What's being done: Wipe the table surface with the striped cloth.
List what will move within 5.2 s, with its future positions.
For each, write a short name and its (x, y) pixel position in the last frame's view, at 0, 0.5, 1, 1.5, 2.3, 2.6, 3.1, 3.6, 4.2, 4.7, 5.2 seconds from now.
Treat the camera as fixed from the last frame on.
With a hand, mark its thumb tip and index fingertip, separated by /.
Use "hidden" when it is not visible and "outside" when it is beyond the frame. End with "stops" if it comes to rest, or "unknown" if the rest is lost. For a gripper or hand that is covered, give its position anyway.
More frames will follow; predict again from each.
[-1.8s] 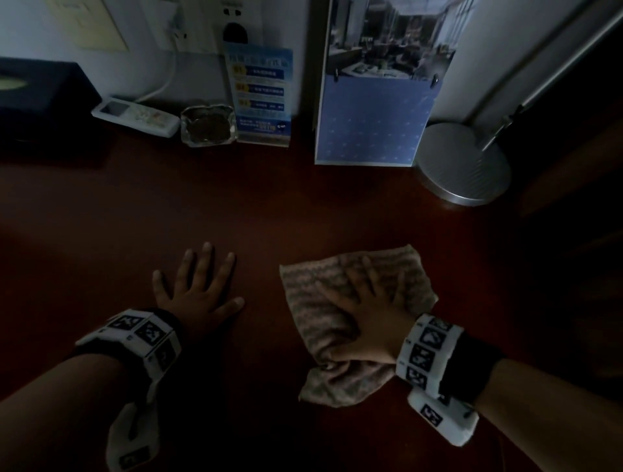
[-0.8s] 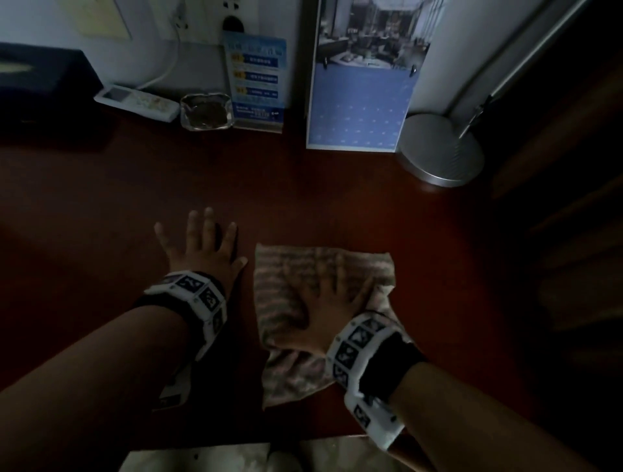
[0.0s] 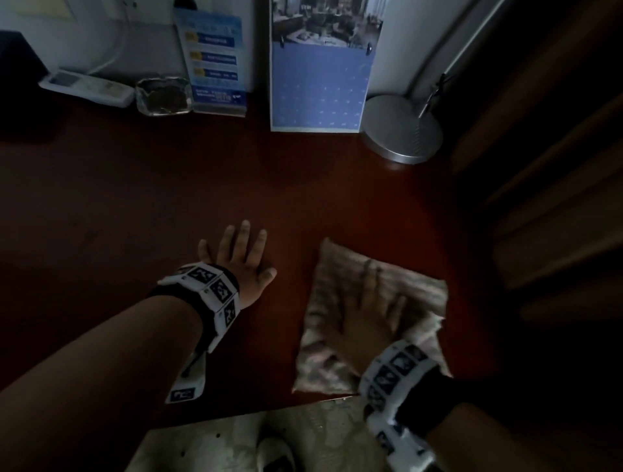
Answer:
striped cloth: (370, 323) (426, 335) (358, 348) (388, 343) (430, 257) (414, 224) (330, 252) (331, 262) (166, 248) (210, 218) (158, 220)
left hand: (274, 266)/(261, 231) (274, 266)/(263, 231) (273, 266)/(262, 231) (274, 267)/(263, 231) (275, 270)/(262, 231) (277, 269)/(262, 231) (274, 268)/(265, 231) (286, 243)/(279, 209) (224, 277)/(186, 228) (293, 258)/(254, 197) (225, 245)/(181, 197)
right hand: (319, 326)/(339, 296) (361, 333)/(388, 282) (295, 342)/(331, 294) (319, 379)/(344, 307) (384, 236)/(419, 188) (369, 204)/(399, 170) (275, 255)/(292, 213) (352, 267)/(363, 225) (327, 312)/(346, 258) (322, 327)/(343, 260) (322, 328)/(343, 261)

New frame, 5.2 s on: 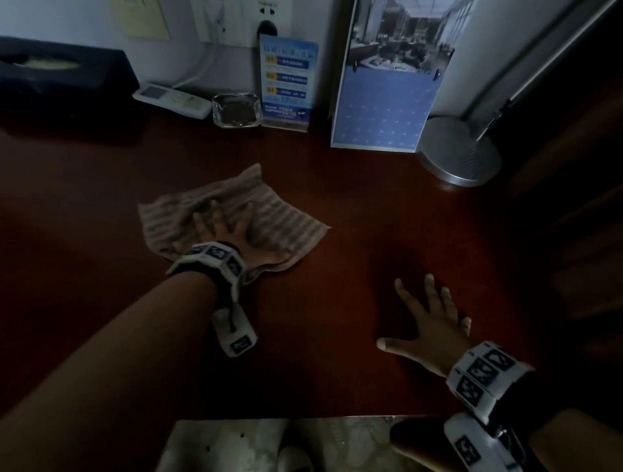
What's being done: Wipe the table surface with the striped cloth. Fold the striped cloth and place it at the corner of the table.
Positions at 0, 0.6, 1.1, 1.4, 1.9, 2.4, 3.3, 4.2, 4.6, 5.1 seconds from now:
striped cloth: (232, 224) (256, 278) (289, 318) (178, 315) (170, 325) (73, 349) outside outside outside outside
left hand: (291, 253)/(250, 204) (325, 332)/(287, 257) (324, 406)/(325, 305) (224, 380)/(215, 288) (86, 469)/(140, 397) outside outside outside outside outside
right hand: (376, 343)/(399, 279) (376, 343)/(398, 279) (380, 336)/(398, 280) (377, 334)/(392, 276) (235, 445)/(232, 389) (176, 378)/(173, 382) outside outside outside outside

